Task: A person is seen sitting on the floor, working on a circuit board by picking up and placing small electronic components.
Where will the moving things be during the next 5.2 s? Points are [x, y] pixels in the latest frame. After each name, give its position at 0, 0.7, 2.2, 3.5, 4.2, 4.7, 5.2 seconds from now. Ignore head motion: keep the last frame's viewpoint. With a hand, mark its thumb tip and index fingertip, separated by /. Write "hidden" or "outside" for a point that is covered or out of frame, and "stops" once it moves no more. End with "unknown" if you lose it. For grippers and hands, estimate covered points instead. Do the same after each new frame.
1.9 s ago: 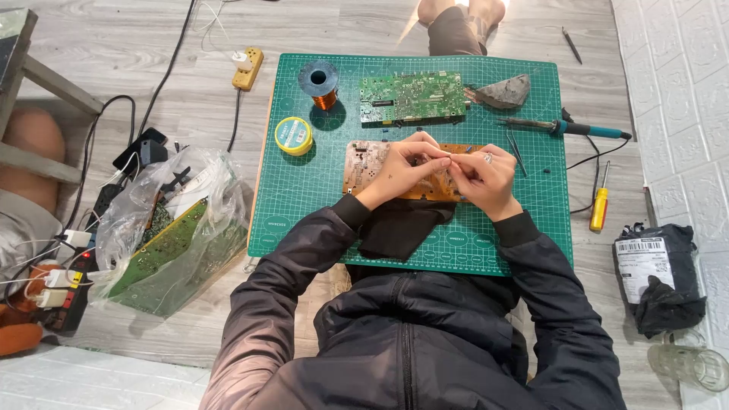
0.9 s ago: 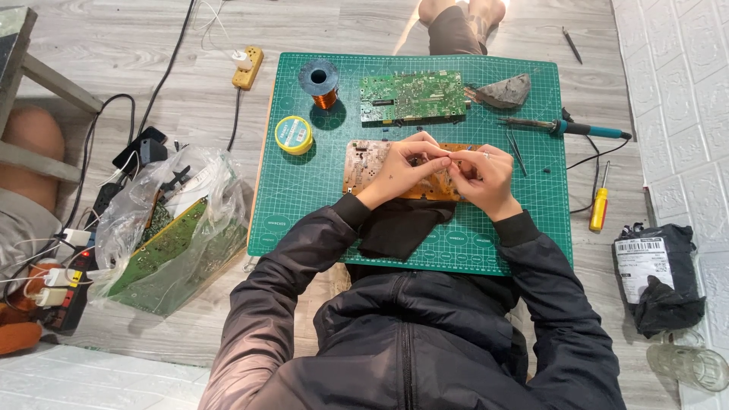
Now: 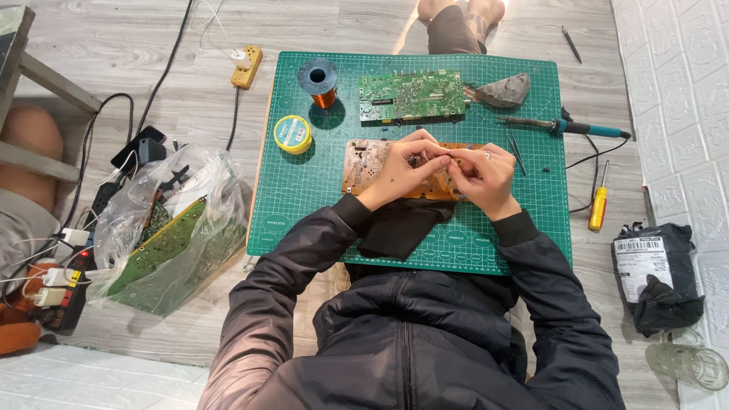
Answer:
left hand: [449, 160]/[449, 154] [445, 158]/[442, 158] [442, 155]/[440, 156] [443, 156]/[444, 138] [445, 161]/[444, 148] stops

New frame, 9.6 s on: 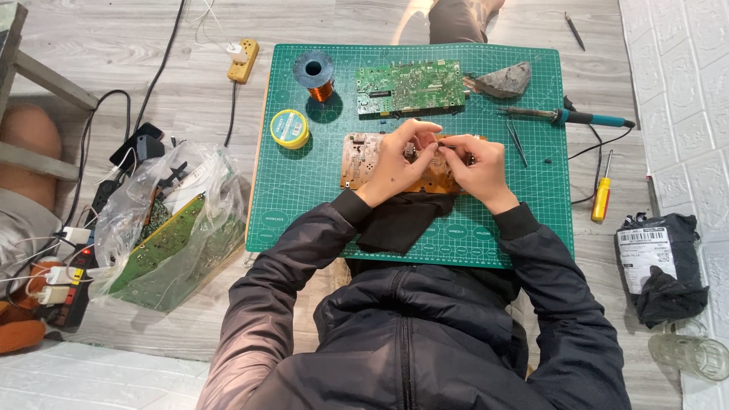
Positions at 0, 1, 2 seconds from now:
left hand: [434, 143]/[441, 127] [440, 143]/[440, 141] [443, 153]/[445, 153]

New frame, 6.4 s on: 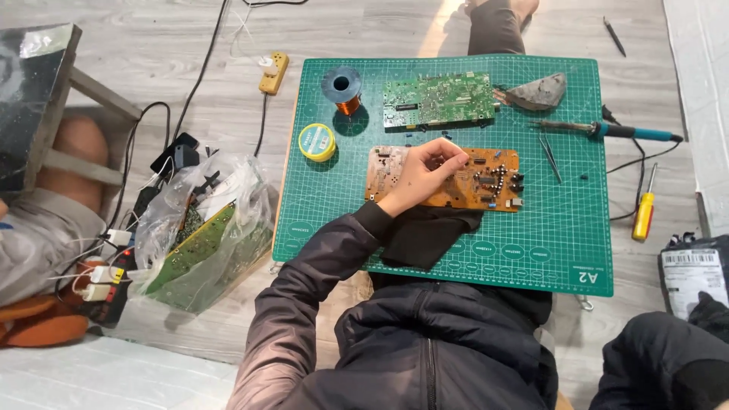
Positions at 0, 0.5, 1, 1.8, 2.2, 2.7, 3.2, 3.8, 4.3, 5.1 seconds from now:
tiny black electronic component: hidden hidden hidden [473, 174] [475, 171] [491, 146] hidden hidden hidden hidden
left hand: [468, 157]/[466, 158] [470, 156]/[469, 157] [467, 155]/[466, 154] [472, 177]/[469, 174] [476, 173]/[472, 173] [452, 148]/[458, 156] [439, 165]/[452, 154] [465, 175]/[474, 173] [483, 207]/[480, 172] [483, 207]/[473, 173]

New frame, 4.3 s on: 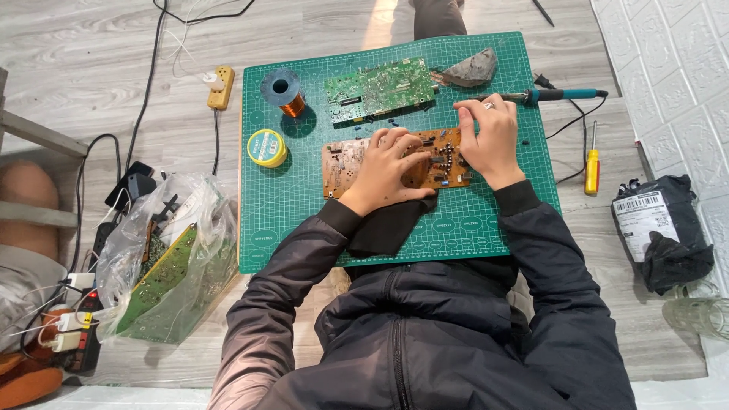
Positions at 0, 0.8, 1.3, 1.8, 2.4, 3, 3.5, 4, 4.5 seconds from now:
right hand: [463, 108]/[454, 109] [480, 98]/[479, 100] [478, 103]/[477, 106] [474, 105]/[473, 109] [473, 107]/[473, 110] [454, 132]/[452, 124] [441, 190]/[437, 131] stops

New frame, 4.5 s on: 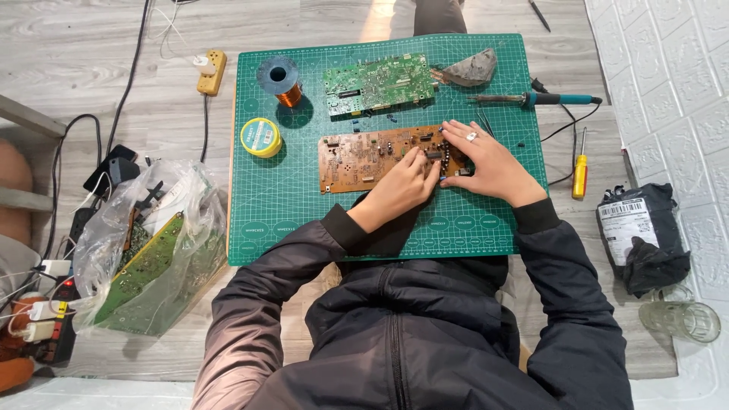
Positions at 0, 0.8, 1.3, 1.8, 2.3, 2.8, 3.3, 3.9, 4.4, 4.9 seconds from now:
green cutting mat lap table: [385, 142] [385, 142] [385, 142] [380, 146] [377, 158] [367, 151] stops
left hand: [425, 174]/[435, 160] [424, 161]/[429, 158] [336, 138]/[331, 131] [242, 173]/[249, 180] [241, 192]/[251, 198] [232, 198]/[230, 205] [402, 159]/[405, 149] [427, 148]/[419, 150] [425, 145]/[422, 144] [423, 147]/[425, 143]
right hand: [440, 186]/[438, 129] [434, 208]/[434, 150] [460, 183]/[478, 136] [520, 191]/[519, 186] [528, 186]/[525, 184] [529, 174]/[545, 167] [444, 76]/[448, 86] [425, 122]/[434, 123] [430, 122]/[437, 123] [432, 121]/[438, 123]

